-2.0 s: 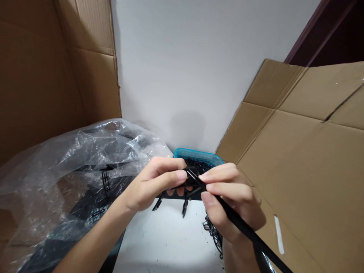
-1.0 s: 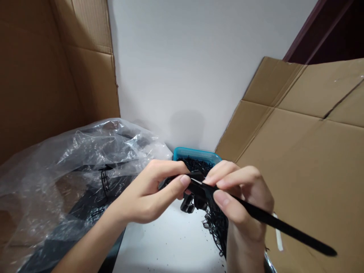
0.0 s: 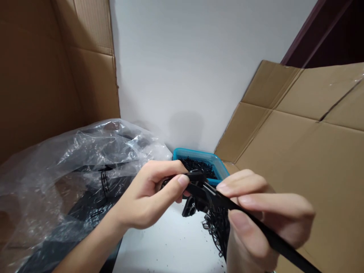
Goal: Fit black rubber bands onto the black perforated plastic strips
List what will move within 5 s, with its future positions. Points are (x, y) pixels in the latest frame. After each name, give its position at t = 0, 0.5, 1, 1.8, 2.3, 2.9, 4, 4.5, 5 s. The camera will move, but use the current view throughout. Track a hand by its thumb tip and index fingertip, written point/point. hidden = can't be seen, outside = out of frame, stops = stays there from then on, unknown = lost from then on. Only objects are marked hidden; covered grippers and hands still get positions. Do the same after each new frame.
black tweezers: (232, 188) (246, 204) (267, 226) (267, 236) (257, 239) (262, 234) hidden hidden hidden
black perforated plastic strips: (191, 188) (191, 189) (193, 197) (193, 192) (194, 195) (195, 198) (192, 205) (191, 214) (191, 219)
left hand: (191, 176)/(182, 201) (193, 179)/(183, 203) (198, 185)/(184, 208) (193, 182)/(181, 209) (193, 187)/(183, 213) (195, 191)/(183, 217) (202, 198)/(180, 216) (202, 203)/(176, 224) (198, 204)/(180, 225)

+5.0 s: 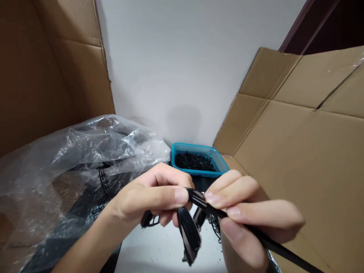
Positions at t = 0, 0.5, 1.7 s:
black tweezers: hidden (229, 197) (239, 214)
black perforated plastic strips: (187, 211) (189, 213) (171, 163)
left hand: (193, 196)/(177, 218) (197, 202)/(179, 221) (172, 149)/(162, 171)

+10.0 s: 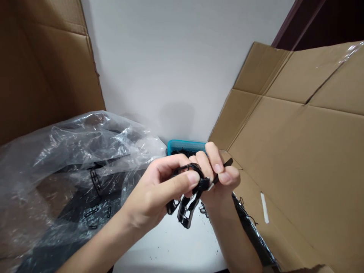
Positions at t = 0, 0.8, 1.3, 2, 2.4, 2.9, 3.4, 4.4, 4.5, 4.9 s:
black tweezers: (220, 174) (238, 218) (215, 237) (203, 199) (201, 197) (201, 200) (207, 211) (209, 211) (209, 209) (206, 202)
black perforated plastic strips: (192, 188) (175, 158) (177, 171) (178, 201) (181, 203) (181, 204) (178, 201) (177, 200) (177, 201) (178, 204)
left hand: (205, 178)/(190, 192) (171, 145)/(161, 161) (176, 162)/(171, 170) (181, 198)/(180, 208) (183, 205)/(182, 216) (184, 207)/(185, 216) (184, 205)/(180, 212) (183, 205)/(179, 213) (183, 205)/(178, 213) (184, 209)/(177, 218)
right hand: (219, 179)/(220, 172) (207, 210)/(212, 209) (198, 225)/(198, 224) (185, 200)/(188, 192) (189, 203)/(191, 194) (186, 204)/(188, 195) (197, 209)/(193, 205) (193, 210)/(192, 205) (194, 210)/(193, 204) (194, 206)/(197, 204)

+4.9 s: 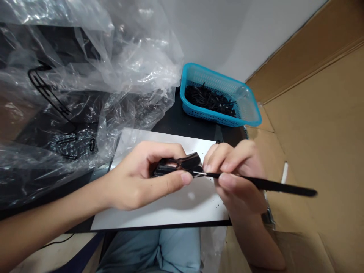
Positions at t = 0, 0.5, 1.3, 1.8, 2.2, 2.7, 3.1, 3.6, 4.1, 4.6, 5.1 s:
black tweezers: (255, 183) (220, 173) (265, 229) (265, 227) (245, 193) (266, 224) (265, 222) (246, 192) (258, 195) (268, 221) (247, 193)
black perforated plastic strips: (182, 165) (189, 177) (185, 182) (186, 184) (188, 186) (185, 182) (183, 182) (184, 186) (183, 183) (181, 175) (180, 177)
left hand: (194, 176)/(177, 187) (200, 190)/(200, 202) (195, 193)/(170, 205) (194, 196)/(181, 209) (192, 198)/(183, 207) (189, 196)/(177, 204) (188, 195)/(174, 201) (187, 199)/(178, 205) (194, 201)/(174, 200) (193, 192)/(171, 194) (195, 195)/(173, 198)
right hand: (216, 178)/(227, 176) (218, 180)/(218, 169) (215, 211)/(237, 214) (213, 204)/(231, 222) (222, 207)/(230, 203) (223, 212)/(238, 219) (216, 211)/(226, 218) (221, 202)/(225, 196) (230, 206)/(245, 201) (222, 203)/(233, 210) (217, 195)/(228, 192)

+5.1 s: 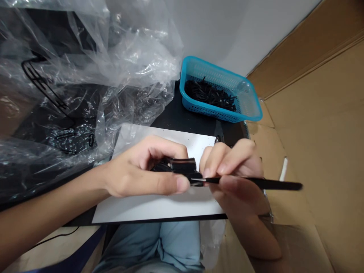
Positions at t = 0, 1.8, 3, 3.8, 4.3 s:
black tweezers: (247, 183) (247, 187) hidden (218, 214) (219, 227)
black perforated plastic strips: (180, 169) (181, 168) (176, 149) (165, 137) hidden
left hand: (195, 186)/(172, 190) (191, 188)/(178, 192) (189, 157)/(173, 164) (186, 135)/(177, 149) unknown

